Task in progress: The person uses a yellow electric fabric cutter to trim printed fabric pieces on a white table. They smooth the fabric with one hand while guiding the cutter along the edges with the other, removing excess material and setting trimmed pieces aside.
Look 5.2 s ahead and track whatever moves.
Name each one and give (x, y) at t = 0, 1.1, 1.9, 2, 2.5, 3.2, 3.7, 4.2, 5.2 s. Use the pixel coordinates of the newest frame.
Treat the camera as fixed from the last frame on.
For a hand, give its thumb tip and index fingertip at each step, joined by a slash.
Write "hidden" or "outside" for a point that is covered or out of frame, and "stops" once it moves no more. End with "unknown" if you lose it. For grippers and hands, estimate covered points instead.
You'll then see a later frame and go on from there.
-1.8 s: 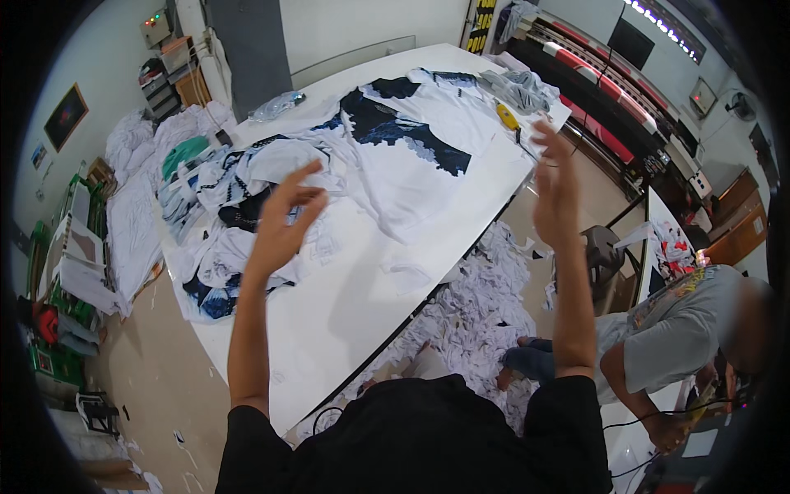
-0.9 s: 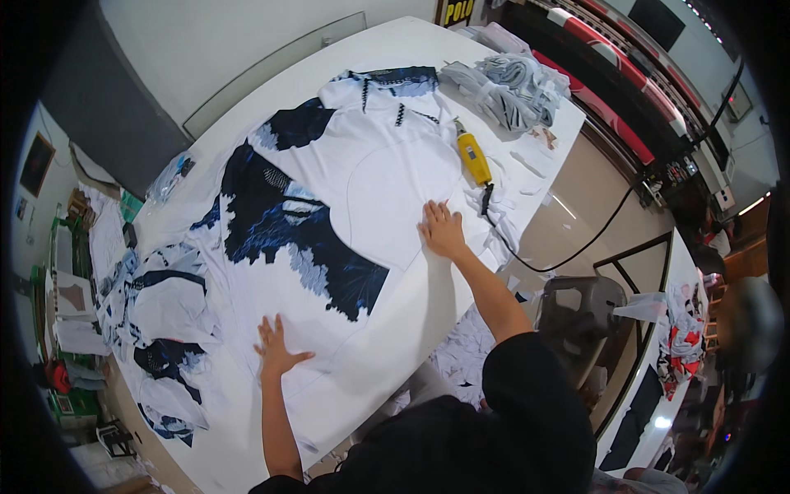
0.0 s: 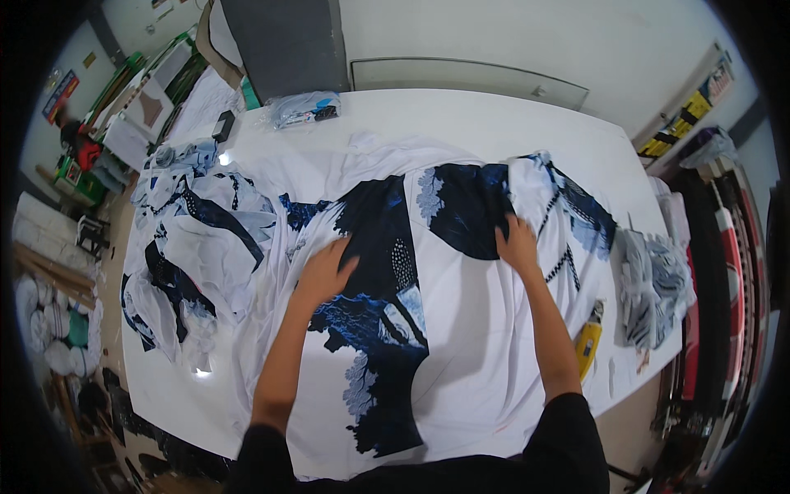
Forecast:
yellow electric fabric cutter: (588, 345) (588, 345) (583, 334) (582, 332) (593, 358) (487, 479) (480, 459) (480, 445) (469, 409)
white and navy printed shirt panel: (364, 309) (371, 286) (374, 354) (374, 354) (374, 354) (368, 368) (362, 370) (357, 371) (350, 366)
white fabric section with navy sleeve prints: (525, 253) (524, 244) (542, 270) stops
left hand: (356, 262)/(347, 237) (368, 387)/(336, 350) (392, 436)/(351, 399) (400, 439)/(375, 401) (401, 442)/(389, 416) (376, 453)/(364, 404) unknown
right hand: (498, 230)/(508, 215) (510, 329)/(521, 307) (569, 342)/(591, 331) (582, 330)/(594, 331) (595, 353)/(587, 355) outside/(502, 480) (472, 477)/(490, 463) (474, 463)/(491, 449) (457, 426)/(478, 418)

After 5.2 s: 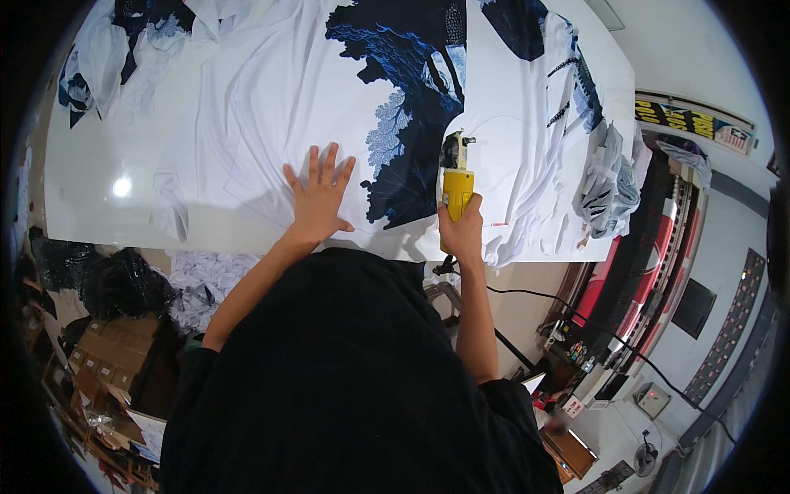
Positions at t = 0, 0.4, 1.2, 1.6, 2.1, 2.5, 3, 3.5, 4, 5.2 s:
yellow electric fabric cutter: (458, 188) (462, 169) (482, 163) (482, 150) (485, 101) (484, 54) (483, 17) outside outside (604, 176)
white and navy printed shirt panel: (370, 80) (367, 74) (372, 66) (377, 62) (384, 58) (383, 51) (382, 43) (376, 40) (340, 81) (447, 74)
right hand: (443, 204)/(464, 201) (446, 180)/(468, 182) (467, 174)/(489, 173) (470, 165)/(488, 162) (476, 118)/(494, 115) (476, 68)/(494, 66) (476, 29)/(495, 28) outside outside (608, 173)/(610, 174)

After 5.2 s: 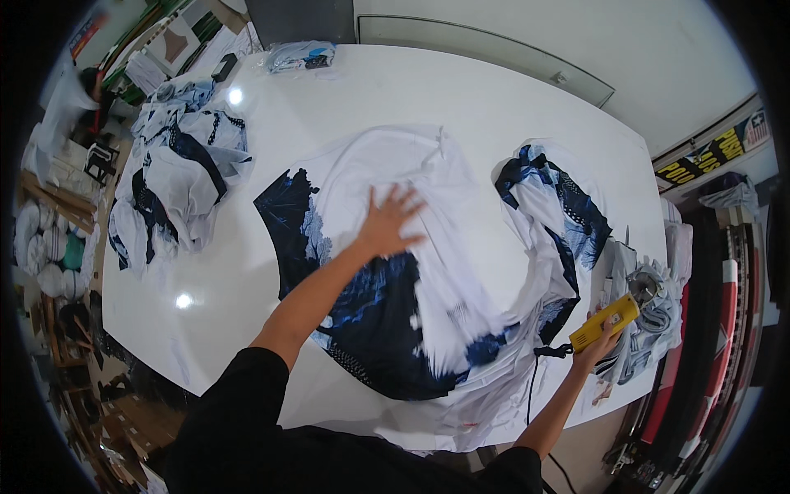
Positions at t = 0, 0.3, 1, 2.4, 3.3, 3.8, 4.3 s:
yellow electric fabric cutter: (607, 321) (582, 334) (455, 265) (394, 440) (395, 404) (399, 350) (401, 287)
white and navy printed shirt panel: (383, 266) (338, 210) (282, 250) (295, 306) (292, 307) (292, 308) (292, 302)
left hand: (423, 238)/(421, 201) (288, 177)/(256, 170) (269, 336)/(234, 284) (300, 389)/(284, 331) (302, 391)/(286, 333) (302, 393)/(286, 336) (302, 396)/(285, 340)
right hand: (610, 318)/(619, 312) (583, 333)/(595, 324) (444, 281)/(455, 273) (383, 452)/(403, 448) (386, 419)/(405, 414) (390, 366)/(411, 361) (391, 305)/(416, 297)

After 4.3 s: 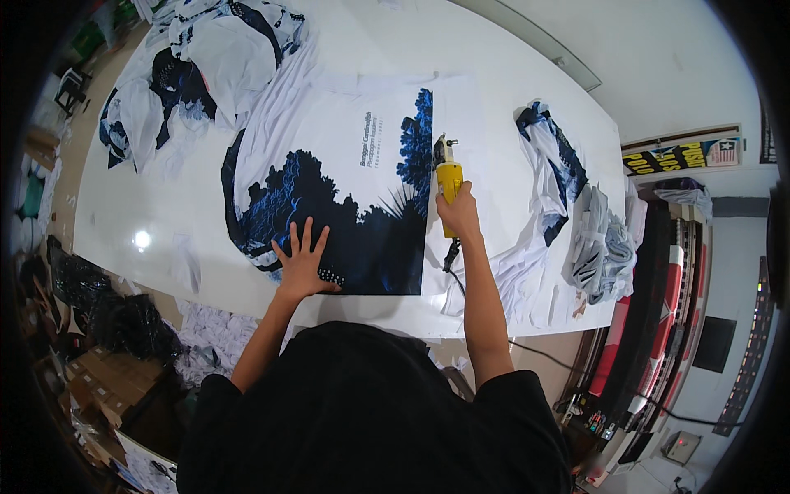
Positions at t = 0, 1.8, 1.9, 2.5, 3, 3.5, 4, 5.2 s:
yellow electric fabric cutter: (449, 180) (560, 284) (559, 288) (539, 276) (491, 280) (457, 337) (457, 353) (455, 295)
white and navy printed shirt panel: (339, 188) (413, 225) (420, 227) (395, 134) (364, 149) (356, 161) (366, 162) (360, 164)
left hand: (336, 293)/(325, 228) (424, 278)/(440, 264) (432, 278)/(444, 267) (386, 101)/(365, 80) (299, 269)/(288, 198) (407, 253)/(418, 236) (434, 288)/(457, 269) (388, 278)/(383, 225)
right hand: (441, 194)/(459, 191) (555, 284)/(561, 283) (556, 289)/(563, 288) (533, 278)/(541, 274) (482, 293)/(496, 283) (444, 350)/(462, 343) (443, 363)/(459, 359) (446, 309)/(462, 304)

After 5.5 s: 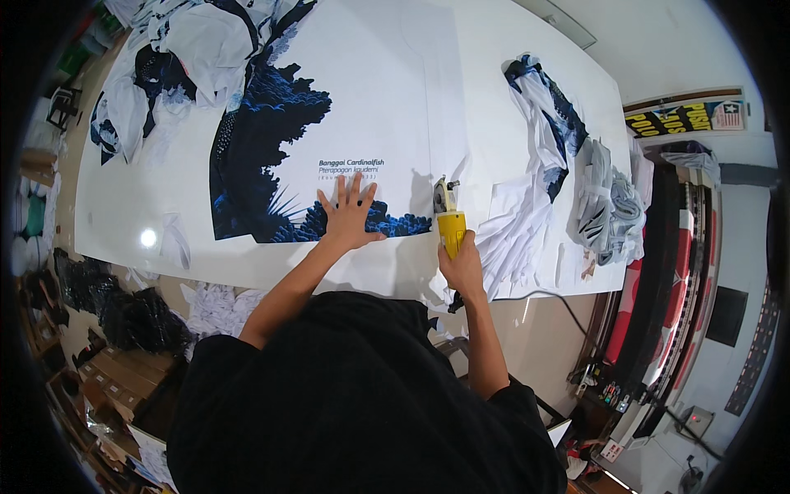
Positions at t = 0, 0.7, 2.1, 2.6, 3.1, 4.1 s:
yellow electric fabric cutter: (451, 227) (449, 157) (458, 93) (450, 86) (442, 77) (431, 49)
left hand: (381, 240)/(373, 186) (384, 243)/(373, 190) (354, 266)/(352, 210) unknown
right hand: (444, 246)/(461, 240) (443, 175)/(460, 168) (461, 108)/(473, 97) (457, 101)/(466, 87) (447, 92)/(457, 81) (422, 58)/(445, 52)

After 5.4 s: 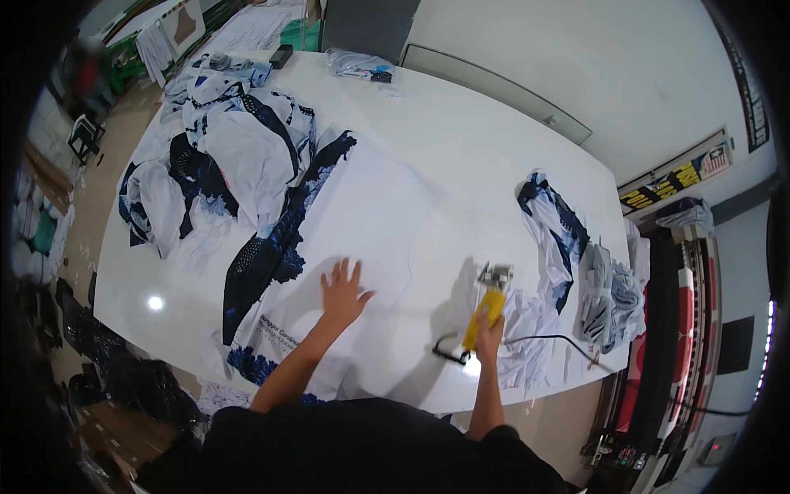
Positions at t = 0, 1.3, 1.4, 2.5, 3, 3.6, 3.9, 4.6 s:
yellow electric fabric cutter: (489, 309) (442, 398) (447, 408) (439, 400) (443, 377) (445, 338) (452, 336) (450, 326)
white and navy printed shirt panel: (321, 266) (324, 308) (324, 307) (322, 309) (320, 311) (319, 310) (318, 310) hidden
left hand: (370, 298)/(355, 268) (353, 377)/(351, 320) stops
right hand: (482, 313)/(488, 314) (433, 413)/(449, 405) (438, 423)/(456, 414) (430, 413)/(446, 408) (434, 390)/(450, 385) (438, 355)/(455, 349) (447, 354)/(463, 343) (450, 343)/(463, 330)

